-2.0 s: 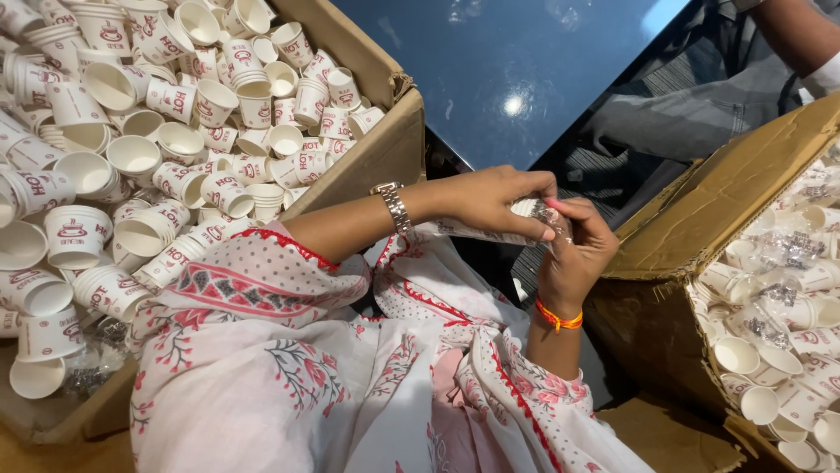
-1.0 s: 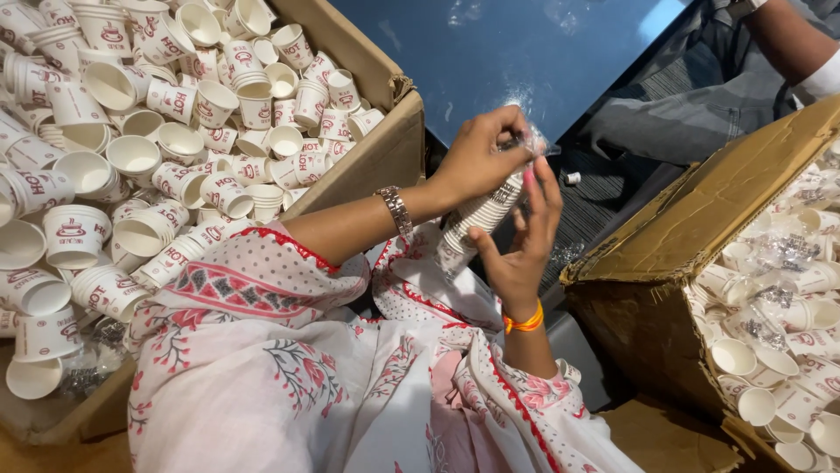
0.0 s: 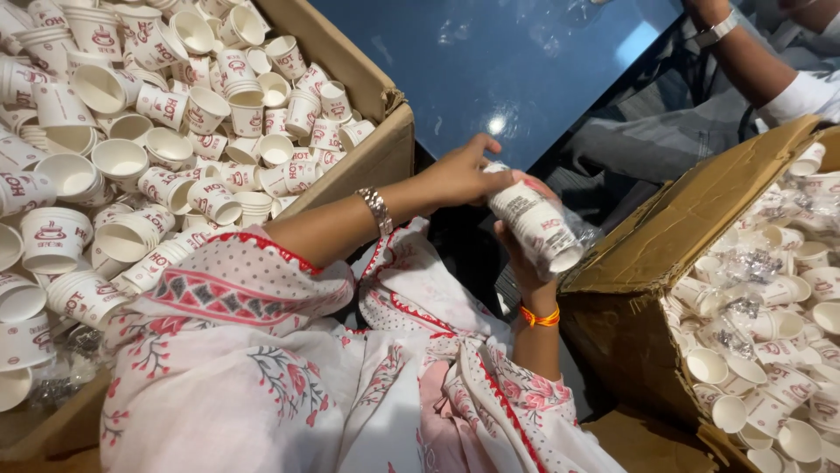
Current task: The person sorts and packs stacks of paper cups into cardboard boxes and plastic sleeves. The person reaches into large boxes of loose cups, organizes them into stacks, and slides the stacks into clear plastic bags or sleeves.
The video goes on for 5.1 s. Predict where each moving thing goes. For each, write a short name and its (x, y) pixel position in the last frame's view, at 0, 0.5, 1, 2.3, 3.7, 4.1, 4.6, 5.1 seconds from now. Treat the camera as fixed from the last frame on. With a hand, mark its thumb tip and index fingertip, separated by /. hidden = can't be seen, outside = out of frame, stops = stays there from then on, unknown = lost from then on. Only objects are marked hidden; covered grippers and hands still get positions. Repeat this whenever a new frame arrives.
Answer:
wrapped stack of paper cups: (532, 219) (532, 39) outside outside hidden hidden hidden hidden
stack of white paper cups: hidden hidden hidden hidden hidden (637, 268) (715, 268) (737, 261)
left hand: (515, 178)/(497, 158) (452, 250)/(460, 224) (448, 220)/(461, 198) (449, 188)/(458, 167) (560, 220)/(567, 199) (680, 259)/(686, 237) (724, 285)/(717, 245) (727, 258)/(720, 237)
right hand: (492, 223)/(530, 183) (500, 69)/(532, 54) outside outside (614, 279)/(627, 252) (627, 283)/(639, 257) (709, 287)/(734, 257) (750, 282)/(791, 255)

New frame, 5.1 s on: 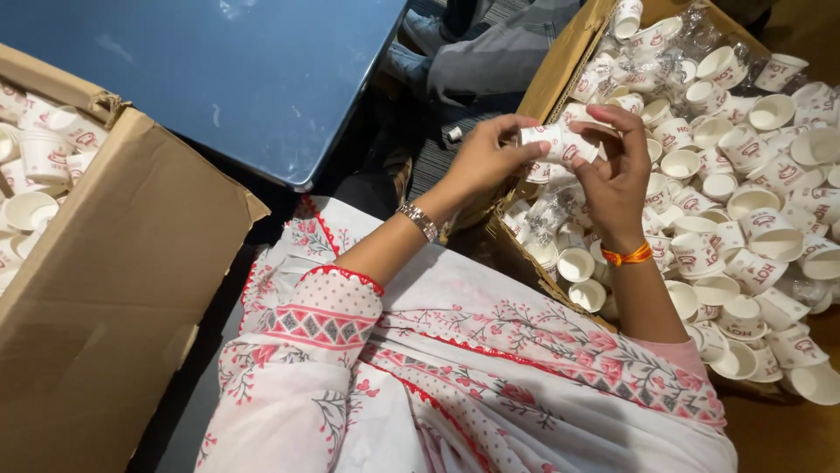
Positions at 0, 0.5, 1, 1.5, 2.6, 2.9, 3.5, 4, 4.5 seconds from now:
stack of white paper cups: (554, 143) (439, 147) outside outside outside outside outside outside outside
left hand: (545, 144)/(539, 124) (464, 167)/(456, 123) outside outside outside outside outside outside outside
right hand: (571, 160)/(589, 115) (431, 197)/(411, 145) outside (48, 210)/(37, 200) outside outside (96, 226)/(73, 208) (97, 205)/(83, 203) outside

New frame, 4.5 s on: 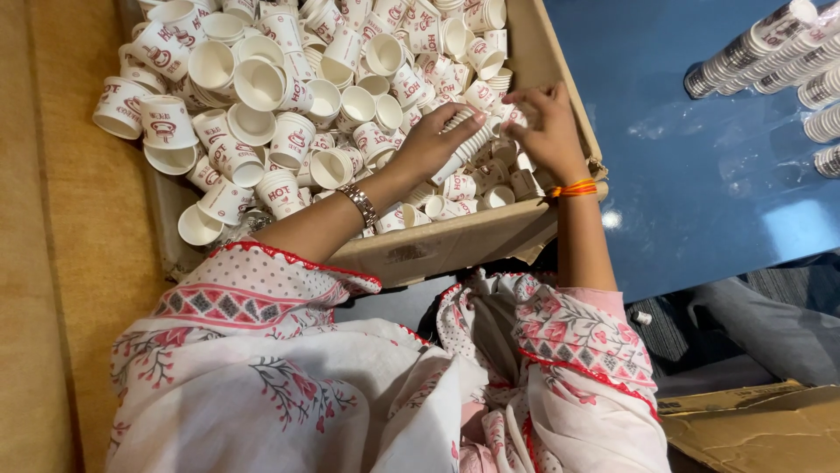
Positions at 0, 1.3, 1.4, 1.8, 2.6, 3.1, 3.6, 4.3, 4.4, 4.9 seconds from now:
stack of white paper cups: (463, 142) (446, 124) (461, 140) (466, 156) (521, 107) (504, 117) (502, 118) (501, 109) (496, 112) (504, 111)
left hand: (481, 120)/(477, 118) (448, 81)/(449, 75) (470, 99)/(467, 98) (486, 131)/(474, 130) (463, 110)/(465, 94) (456, 214)/(475, 184) (454, 51)/(440, 50) (408, 58)/(413, 33) (434, 50)/(418, 18) (499, 92)/(480, 36)
right hand: (506, 133)/(508, 103) (502, 134)/(500, 124) (542, 109)/(552, 93) (502, 150)/(503, 120) (509, 147)/(507, 100) (501, 153)/(501, 110) stops

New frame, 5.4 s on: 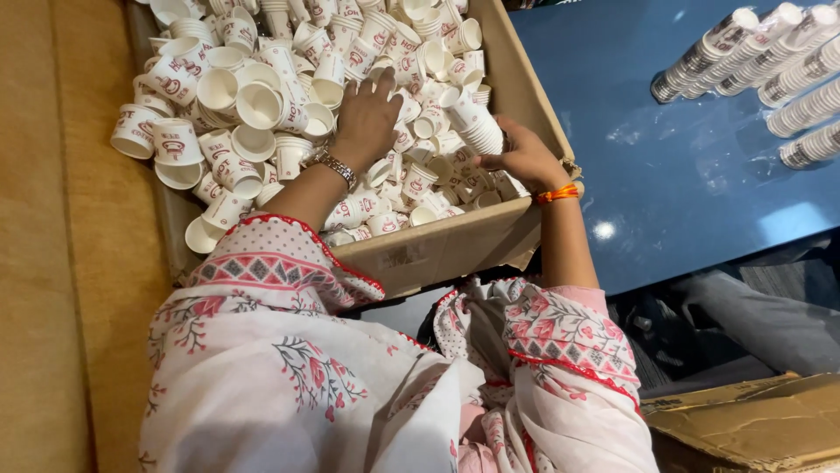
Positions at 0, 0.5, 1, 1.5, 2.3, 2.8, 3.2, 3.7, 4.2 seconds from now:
stack of white paper cups: (475, 125) (465, 129) (474, 130) (474, 123) (474, 123) (474, 135) (488, 106) (467, 118) (636, 158)
left hand: (392, 130)/(396, 100) (452, 112)/(445, 86) (465, 137)/(463, 93) (390, 107)/(384, 88) (422, 115)/(416, 76) (455, 127)/(503, 111) (452, 102)/(459, 54) (422, 170)/(431, 143) (425, 174)/(432, 141)
right hand: (476, 165)/(480, 123) (470, 172)/(477, 135) (469, 169)/(479, 137) (475, 167)/(479, 127) (474, 167)/(481, 129) (475, 171)/(485, 139) (478, 159)/(485, 113) (478, 161)/(480, 124) (585, 189)/(618, 156)

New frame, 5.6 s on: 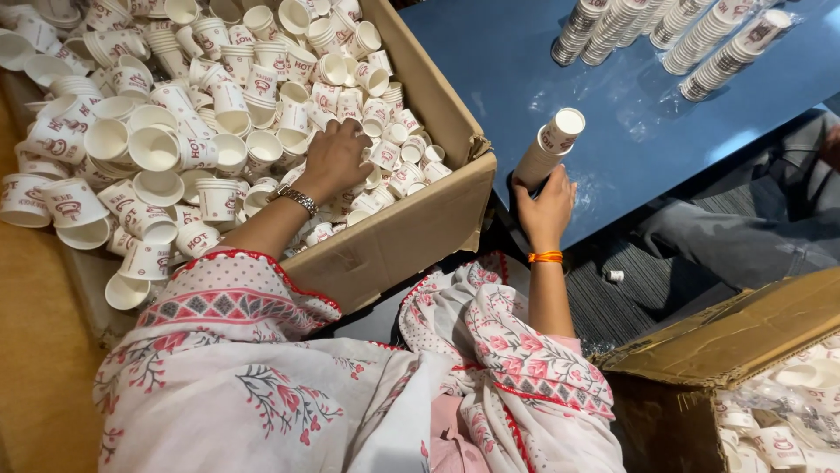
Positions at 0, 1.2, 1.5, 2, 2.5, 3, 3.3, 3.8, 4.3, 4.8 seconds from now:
stack of white paper cups: (547, 150) (571, 159) stops
clear plastic sleeve: hidden hidden hidden (823, 433) (603, 200) (540, 201) (502, 210) (498, 230) (521, 227) (514, 223)
left hand: (369, 169)/(366, 148) (753, 341)/(801, 331) (825, 436)/outside (813, 381)/outside (604, 185)/(612, 128) (542, 127)/(538, 124) (543, 125)/(539, 126) (565, 157)/(562, 149) (571, 149)/(568, 139) (574, 161)/(566, 147)
right hand: (516, 180)/(550, 169) (769, 449)/(799, 440) outside (829, 464)/outside (602, 215)/(605, 199) (550, 209)/(550, 199) (543, 213)/(546, 201) (571, 178)/(570, 176) (586, 174)/(583, 180) (592, 176)/(587, 178)

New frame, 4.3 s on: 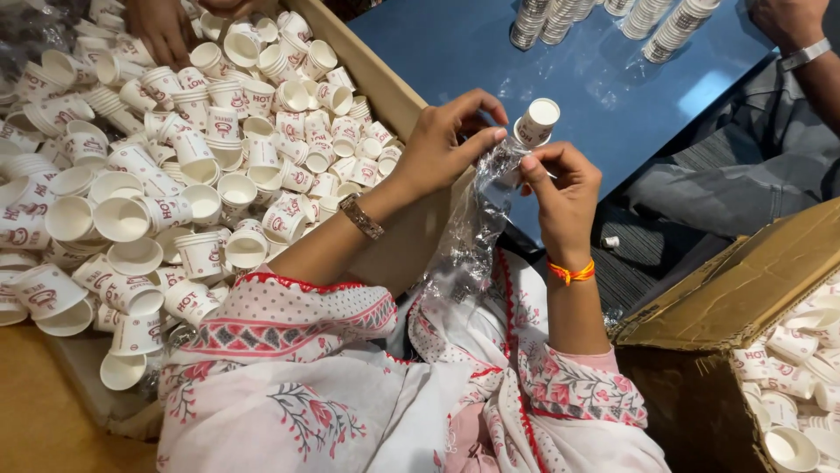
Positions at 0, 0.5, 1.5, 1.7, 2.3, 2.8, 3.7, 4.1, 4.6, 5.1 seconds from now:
clear plastic sleeve: (475, 223) (466, 222) (451, 204) (474, 193) (423, 143) (447, 136) (438, 196) (491, 26) (538, 54) (526, 117)
left hand: (504, 136)/(500, 127) (508, 148)/(497, 135) (481, 111)/(485, 109) (479, 100)/(475, 85) (392, 60)/(415, 75) (401, 72)/(423, 85) (487, 154)/(492, 164) (487, 70)/(488, 109) (485, 99)/(483, 131) (489, 146)/(481, 156)
right hand: (525, 157)/(525, 162) (529, 158)/(527, 161) (535, 142)/(515, 170) (559, 138)/(537, 169) (404, 255)/(404, 219) (483, 207)/(458, 188) (511, 168)/(524, 144) (530, 107)/(540, 96) (522, 118)/(519, 116) (525, 157)/(526, 147)

